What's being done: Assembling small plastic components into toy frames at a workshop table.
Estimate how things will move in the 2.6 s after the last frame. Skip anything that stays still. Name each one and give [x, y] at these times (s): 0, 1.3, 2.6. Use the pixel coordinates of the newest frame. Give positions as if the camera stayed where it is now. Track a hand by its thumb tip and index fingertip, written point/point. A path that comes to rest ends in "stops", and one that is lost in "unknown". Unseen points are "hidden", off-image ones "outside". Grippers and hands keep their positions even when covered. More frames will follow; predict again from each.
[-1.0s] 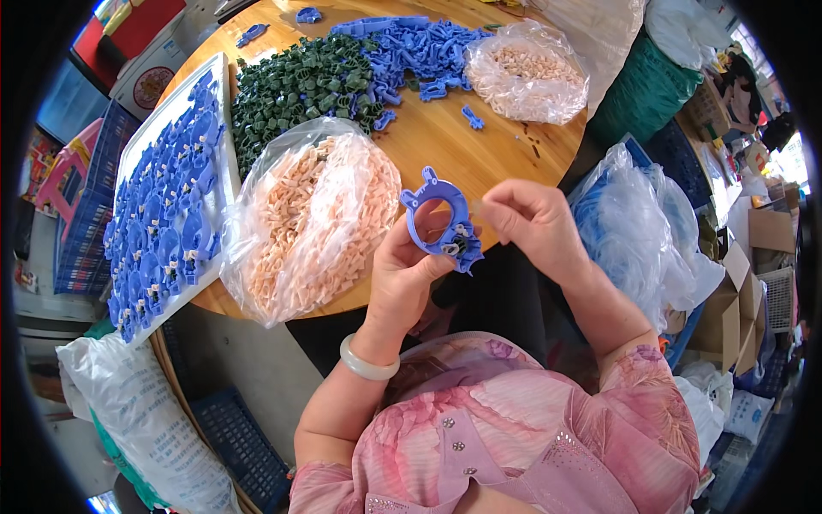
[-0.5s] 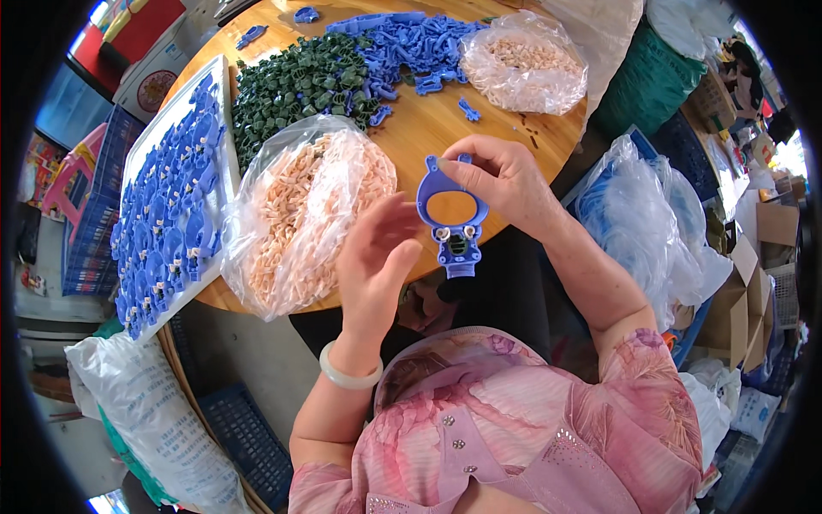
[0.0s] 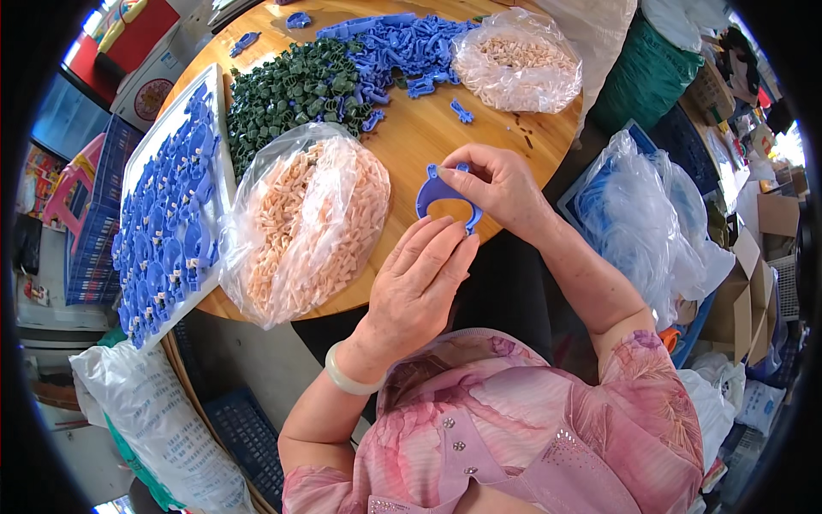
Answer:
left hand: [460, 273]/[474, 238] [409, 210]/[415, 192] [416, 203]/[424, 192]
right hand: [444, 174]/[444, 172] [458, 116]/[465, 103] [445, 178]/[444, 186]

